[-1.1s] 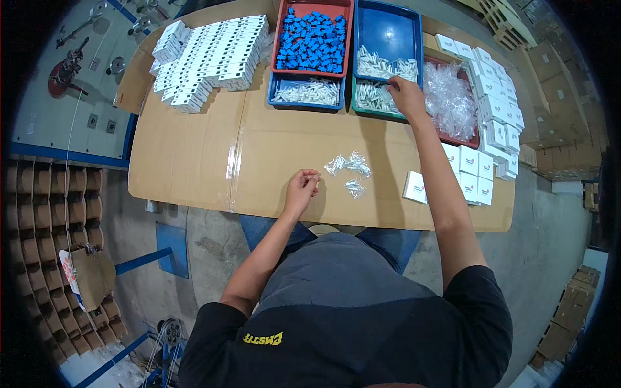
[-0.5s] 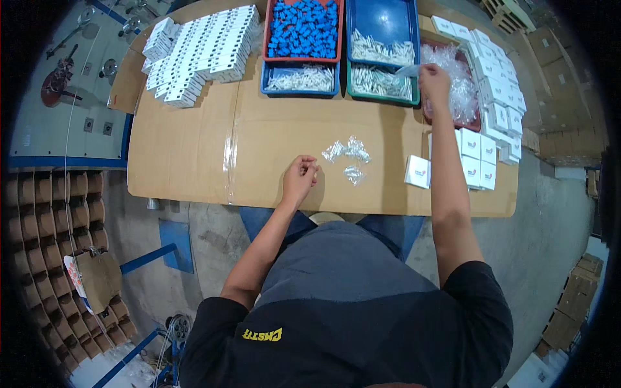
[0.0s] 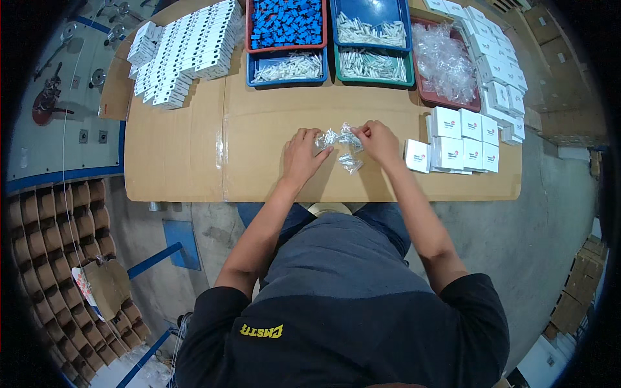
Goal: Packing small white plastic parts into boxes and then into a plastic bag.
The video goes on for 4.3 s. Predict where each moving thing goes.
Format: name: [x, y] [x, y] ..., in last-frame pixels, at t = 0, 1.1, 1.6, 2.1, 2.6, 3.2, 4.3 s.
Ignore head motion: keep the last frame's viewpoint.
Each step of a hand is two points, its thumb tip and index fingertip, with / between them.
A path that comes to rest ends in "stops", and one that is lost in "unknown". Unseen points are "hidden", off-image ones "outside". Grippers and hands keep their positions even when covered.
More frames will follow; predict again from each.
small clear bag of white parts: [326, 140] [312, 149] [303, 153] [310, 166] [314, 153] [352, 35] [365, 16]
small clear bag of white parts: [347, 134] [337, 128] [347, 133] [368, 149] [373, 141] [386, 39] [403, 25]
left hand: [326, 150]/[319, 134] [311, 151]/[308, 145] [301, 147]/[304, 145] [308, 160]/[313, 156] [319, 141]/[311, 147] [359, 38]/[353, 40] [366, 12]/[361, 9]
right hand: [359, 131]/[365, 131] [340, 128]/[347, 125] [347, 122]/[342, 117] [376, 137]/[366, 138] [380, 131]/[379, 134] [384, 34]/[382, 36] [414, 26]/[414, 28]

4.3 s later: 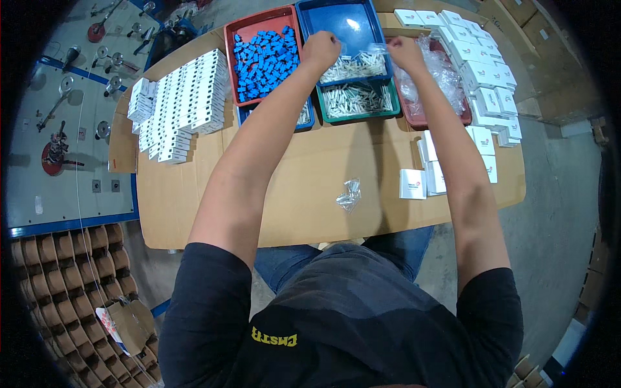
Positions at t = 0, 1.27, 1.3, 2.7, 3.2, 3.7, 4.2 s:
small clear bag of white parts: [353, 187] [374, 177] [376, 177] [369, 127] [308, 97] [292, 93] [371, 79]
small clear bag of white parts: [346, 201] [343, 195] [344, 195] [308, 207] [309, 208] [301, 210] [309, 207]
left hand: [341, 44]/[335, 41] [343, 206]/[348, 194] [343, 206]/[348, 195] [301, 196]/[307, 196] [310, 206]/[313, 206] [302, 204]/[306, 204] [307, 204]/[312, 200]
right hand: [390, 47]/[391, 48] [377, 170]/[374, 164] [379, 170]/[376, 164] [370, 117]/[367, 118] [310, 93]/[307, 94] [297, 88]/[296, 88] [380, 78]/[377, 79]

